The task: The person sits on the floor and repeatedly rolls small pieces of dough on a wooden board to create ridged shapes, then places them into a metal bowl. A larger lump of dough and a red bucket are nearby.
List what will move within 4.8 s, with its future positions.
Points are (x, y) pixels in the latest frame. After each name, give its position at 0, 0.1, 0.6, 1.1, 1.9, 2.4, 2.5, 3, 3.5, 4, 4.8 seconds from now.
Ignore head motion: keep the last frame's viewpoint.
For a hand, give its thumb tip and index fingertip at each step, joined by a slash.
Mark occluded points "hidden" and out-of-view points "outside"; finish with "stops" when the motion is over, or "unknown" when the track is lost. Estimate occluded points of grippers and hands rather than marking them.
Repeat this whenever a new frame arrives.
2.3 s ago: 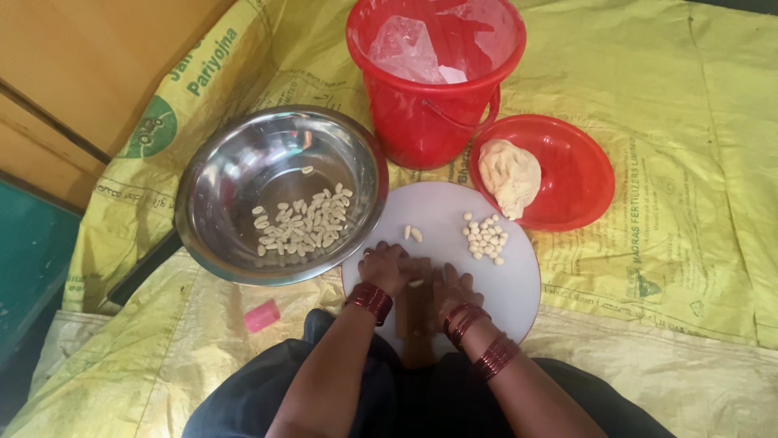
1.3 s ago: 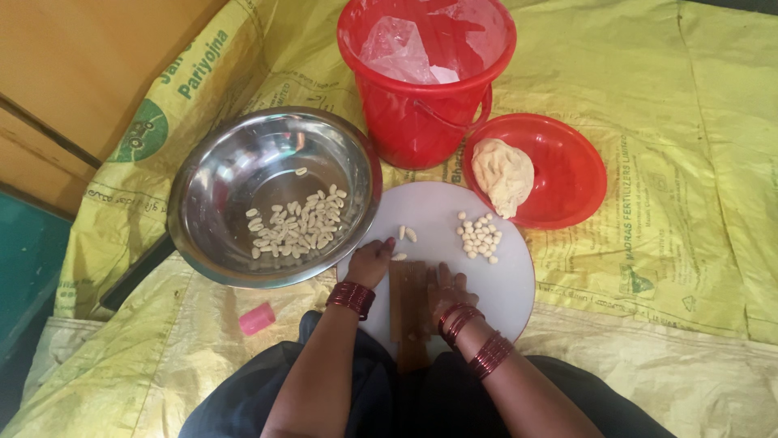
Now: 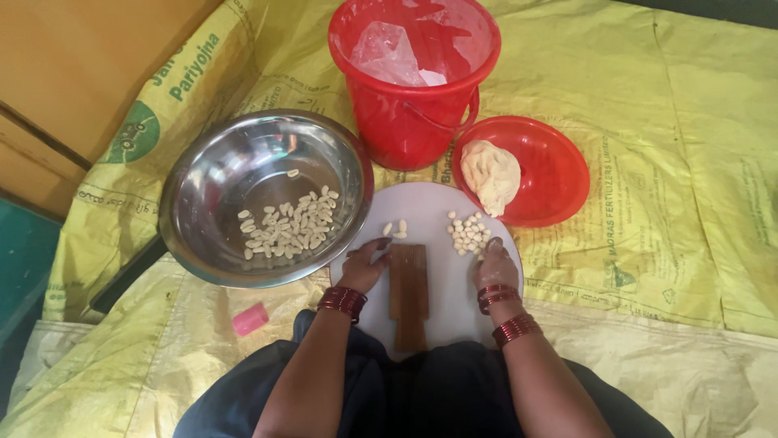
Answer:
small dough piece: hidden hidden (407, 277) (406, 284) (399, 261) (398, 246) stops
small dough piece: hidden hidden hidden hidden hidden hidden hidden hidden (400, 294) (404, 289) (400, 268)
left hand: (388, 258)/(387, 241) (392, 263)/(392, 241) (392, 270)/(389, 238) (409, 289)/(394, 247) (404, 274)/(388, 257) (390, 258)/(388, 254) (395, 267)/(388, 256) (397, 269)/(387, 255) (395, 269)/(387, 251) (407, 298)/(393, 255) (402, 277)/(386, 252)
right hand: (480, 259)/(491, 246) (471, 263)/(481, 250) (407, 296)/(425, 253) (399, 329)/(423, 262) (401, 335)/(429, 260) (444, 266)/(450, 252) (463, 262)/(464, 247) (460, 260)/(459, 254) (408, 319)/(418, 257) (401, 327)/(426, 262) (398, 328)/(428, 263)

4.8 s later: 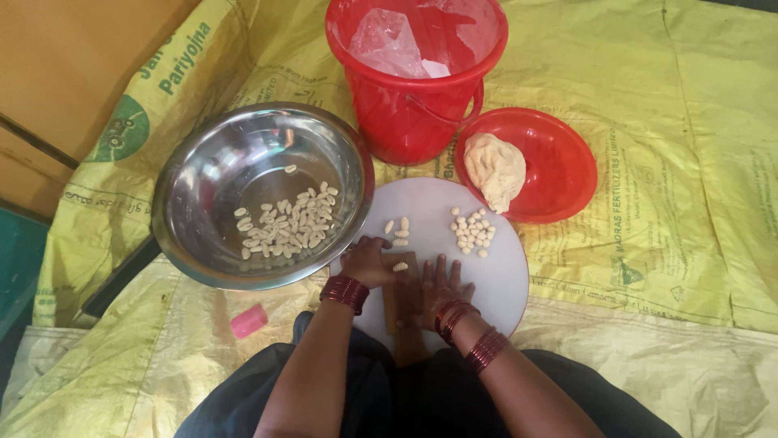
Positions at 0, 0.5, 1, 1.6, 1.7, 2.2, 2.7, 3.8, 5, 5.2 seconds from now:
small dough piece: (400, 266) (386, 243) (386, 243) (386, 243) (386, 243) (386, 243) hidden hidden hidden hidden
small dough piece: hidden hidden hidden (397, 281) (398, 281) (403, 283) (400, 255) hidden hidden hidden
left hand: (402, 276)/(386, 249) (393, 267)/(381, 254) (397, 277)/(384, 254) (390, 269)/(384, 254) (395, 281)/(384, 255) (404, 286)/(392, 260) (388, 246)/(381, 251) (389, 256)/(390, 244) (406, 275)/(387, 251) (403, 281)/(401, 259)
right hand: (399, 328)/(428, 261) (418, 281)/(432, 275) (478, 254)/(478, 248) (400, 299)/(402, 248) (402, 308)/(422, 246) (404, 315)/(420, 253) (403, 318)/(422, 257) (480, 260)/(482, 239) (409, 313)/(427, 254) (406, 315)/(427, 255)

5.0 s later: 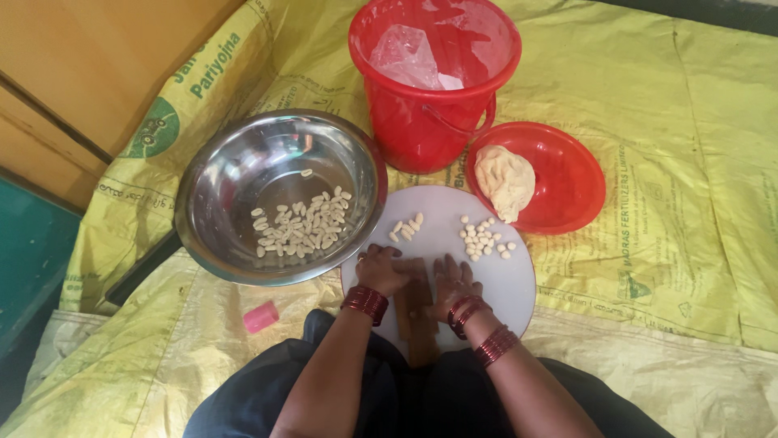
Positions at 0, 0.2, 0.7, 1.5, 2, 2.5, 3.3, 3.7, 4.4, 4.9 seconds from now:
small dough piece: hidden (414, 279) (412, 285) (404, 264) (404, 252) (418, 246) stops
small dough piece: hidden hidden hidden hidden hidden hidden (410, 285) (408, 278) (405, 268) (402, 260)
left hand: (416, 279)/(398, 255) (414, 284)/(412, 262) (412, 289)/(398, 259) (396, 247)/(390, 255) (394, 246)/(390, 255) (398, 269)/(400, 260) (399, 264)/(405, 256) (409, 287)/(393, 260) (407, 255)/(391, 258) (401, 245)/(390, 255)
right hand: (419, 315)/(438, 258) (417, 317)/(438, 259) (420, 316)/(439, 258) (419, 319)/(437, 259) (418, 321)/(439, 258) (504, 261)/(504, 238) (410, 287)/(412, 274) (417, 321)/(436, 257) stops

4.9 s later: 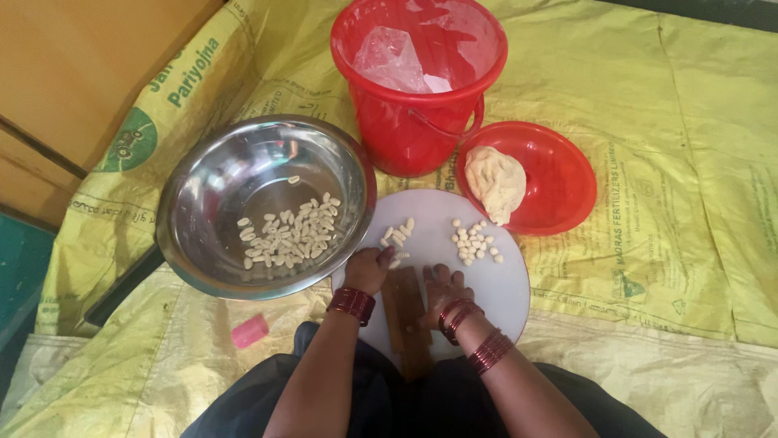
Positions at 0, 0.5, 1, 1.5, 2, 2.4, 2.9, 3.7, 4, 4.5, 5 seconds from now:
small dough piece: hidden hidden hidden (408, 291) (403, 280) (400, 273) (396, 258) hidden hidden hidden hidden
left hand: (392, 249)/(382, 259) (394, 258)/(389, 254) (391, 272)/(389, 262) (394, 283)/(384, 267) (410, 284)/(385, 263) (403, 266)/(385, 267) (393, 262)/(390, 261) (396, 274)/(407, 255) (384, 261)/(386, 255) (387, 267)/(387, 263) (398, 291)/(401, 279)
right hand: (411, 332)/(428, 266) (462, 262)/(468, 257) (427, 274)/(424, 267) (416, 316)/(428, 262) (416, 315)/(428, 267) (413, 316)/(427, 268) (411, 324)/(426, 266) (463, 268)/(459, 248) (463, 266)/(461, 257) (435, 265)/(435, 260) (413, 286)/(419, 271)

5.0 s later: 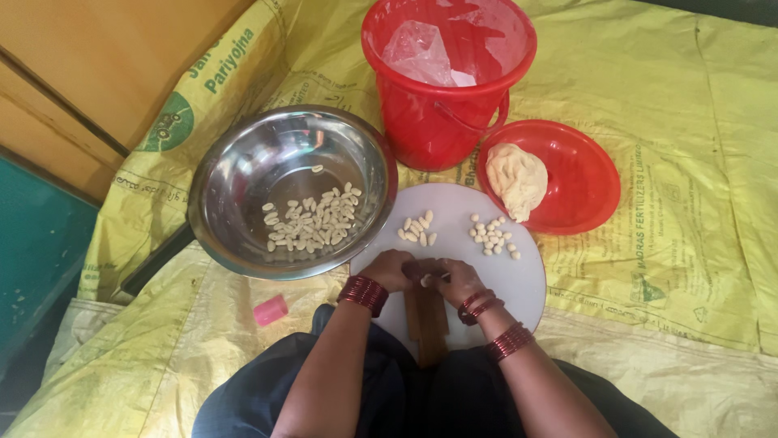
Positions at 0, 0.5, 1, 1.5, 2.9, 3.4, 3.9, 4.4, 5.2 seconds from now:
small dough piece: (424, 280) (417, 281) (419, 285) (420, 288) (417, 248) (417, 248) (417, 248) (417, 248) hidden
small dough piece: hidden hidden (446, 266) (446, 266) hidden (420, 290) (415, 278) (412, 270) hidden
left hand: (410, 283)/(413, 272) (416, 284)/(414, 272) (418, 282)/(408, 263) (411, 276)/(401, 259) (401, 267)/(401, 259) (419, 293)/(404, 262) (417, 272)/(398, 263) (412, 276)/(399, 263) (413, 248)/(407, 253)
right hand: (425, 279)/(431, 265) (451, 266)/(449, 258) (423, 313)/(442, 264) (423, 314)/(442, 264) (414, 294)/(406, 279) (423, 323)/(444, 251) (422, 319)/(440, 252) (423, 319)/(438, 253) (473, 260)/(485, 251)

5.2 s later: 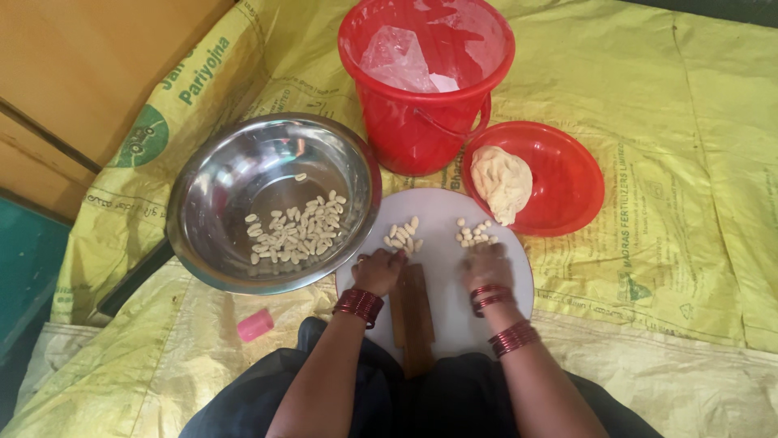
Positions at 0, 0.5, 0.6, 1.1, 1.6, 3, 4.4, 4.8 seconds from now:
left hand: (403, 254)/(397, 259) (388, 241)/(396, 260) (389, 244)/(396, 263) (393, 248)/(393, 265) (392, 261)/(393, 262) (399, 276)/(390, 265) (394, 275)/(391, 269) (405, 288)/(389, 267)
right hand: (462, 264)/(475, 255) (491, 266)/(503, 258) (487, 267)/(500, 259) (490, 267)/(489, 260) (409, 298)/(406, 271) (410, 324)/(424, 259) (410, 294)/(402, 277) (414, 325)/(426, 259)

